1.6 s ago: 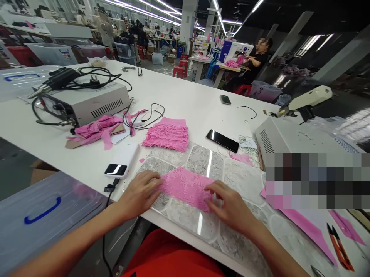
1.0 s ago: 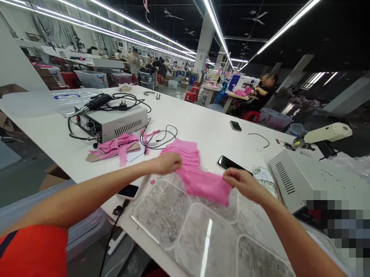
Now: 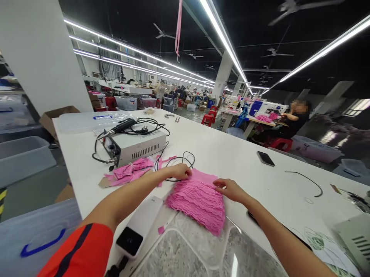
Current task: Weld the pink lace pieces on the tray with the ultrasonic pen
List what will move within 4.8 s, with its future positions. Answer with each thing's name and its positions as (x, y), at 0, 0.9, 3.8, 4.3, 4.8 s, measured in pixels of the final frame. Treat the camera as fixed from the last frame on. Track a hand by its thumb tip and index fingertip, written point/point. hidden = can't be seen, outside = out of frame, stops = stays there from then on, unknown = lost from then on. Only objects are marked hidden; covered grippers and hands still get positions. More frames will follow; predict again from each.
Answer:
left hand: (187, 178)/(191, 179) (196, 182)/(192, 184) unknown
right hand: (215, 189)/(212, 188) (218, 191)/(215, 191) (141, 249)/(134, 239) (132, 250)/(130, 230) outside

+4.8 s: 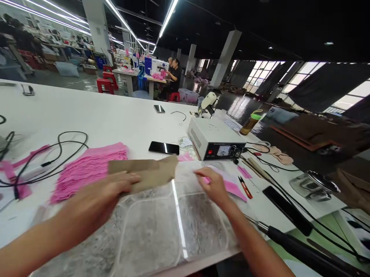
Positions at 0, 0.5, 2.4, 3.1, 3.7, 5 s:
brown cardboard template: (145, 173) (187, 186) (180, 189) (181, 189) (185, 191) (185, 191)
plain pink fabric piece: (228, 187) (216, 180) (191, 185) (193, 184) (189, 185) (182, 184)
left hand: (132, 194)/(144, 192) (176, 189)/(180, 186) (180, 187)/(185, 184) (182, 174)/(178, 162) (175, 169)/(178, 171) (169, 170)/(169, 167)
right hand: (197, 177)/(191, 176) (222, 180)/(218, 175) (185, 173)/(186, 173) (185, 174)/(185, 174) (183, 177)/(181, 177) (190, 186)/(189, 185)

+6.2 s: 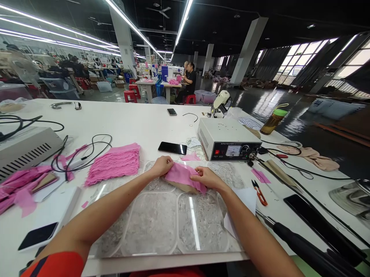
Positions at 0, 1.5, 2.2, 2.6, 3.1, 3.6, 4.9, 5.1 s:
plain pink fabric piece: (185, 175) (197, 165) (199, 161) (196, 158) (196, 159) (203, 155) (199, 152) (195, 154)
left hand: (172, 163)/(172, 166) (184, 148)/(185, 151) (187, 147)/(186, 149) (185, 147)/(185, 148) (186, 146)/(188, 148) (191, 144)/(191, 147) (190, 139)/(191, 140) (186, 143)/(187, 144)
right hand: (192, 177)/(196, 177) (201, 166)/(201, 170) (207, 163)/(206, 166) (209, 161)/(208, 162) (208, 163)/(207, 165) (212, 157)/(209, 157) (214, 156)/(210, 155) (210, 156)/(205, 155)

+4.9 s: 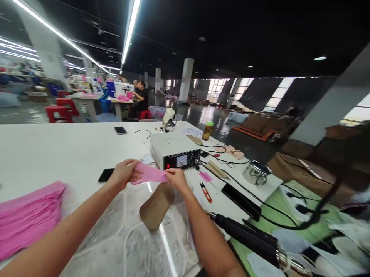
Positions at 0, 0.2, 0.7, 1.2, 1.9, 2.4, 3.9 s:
brown cardboard template: (156, 206) (156, 206) (156, 206) (156, 206) (144, 209) (141, 212) (131, 208)
plain pink fabric piece: (150, 174) (147, 178) (162, 187) (159, 198) (155, 202) (150, 204) (137, 209)
left hand: (139, 163)/(140, 164) (135, 168)/(136, 169) (153, 197)/(155, 200) (151, 214)/(152, 222) (136, 217)/(138, 221) (136, 214)/(135, 220) (128, 210)/(124, 211)
right hand: (166, 174)/(163, 174) (162, 175)/(159, 175) (167, 180)/(166, 180) (170, 187)/(166, 184) (166, 199)/(162, 190) (165, 201)/(161, 187) (153, 200)/(154, 181)

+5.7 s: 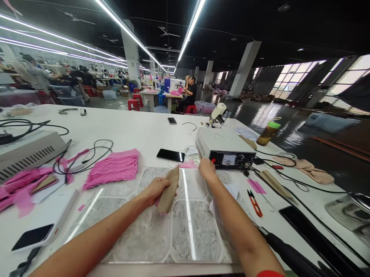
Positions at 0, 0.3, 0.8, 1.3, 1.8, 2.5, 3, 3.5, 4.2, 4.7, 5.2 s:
brown cardboard template: (169, 191) (165, 193) (168, 197) (174, 195) (174, 196) (174, 196) (173, 198) (172, 195) stops
plain pink fabric piece: (158, 203) (159, 205) (160, 208) (163, 207) (167, 207) (168, 207) (167, 208) (165, 205) stops
wooden pencil: hidden hidden (194, 153) (200, 183) (195, 188) (194, 191) (192, 188) (197, 187) (193, 191) (194, 190) (197, 188)
right hand: (196, 164)/(199, 163) (195, 164)/(198, 163) (194, 162)/(197, 161) (181, 180)/(181, 180) (176, 188)/(178, 189) (176, 189)/(177, 191) (176, 190)/(177, 192) (177, 185)/(178, 187) (176, 190)/(177, 191) (175, 187)/(177, 188) (179, 186)/(180, 188)

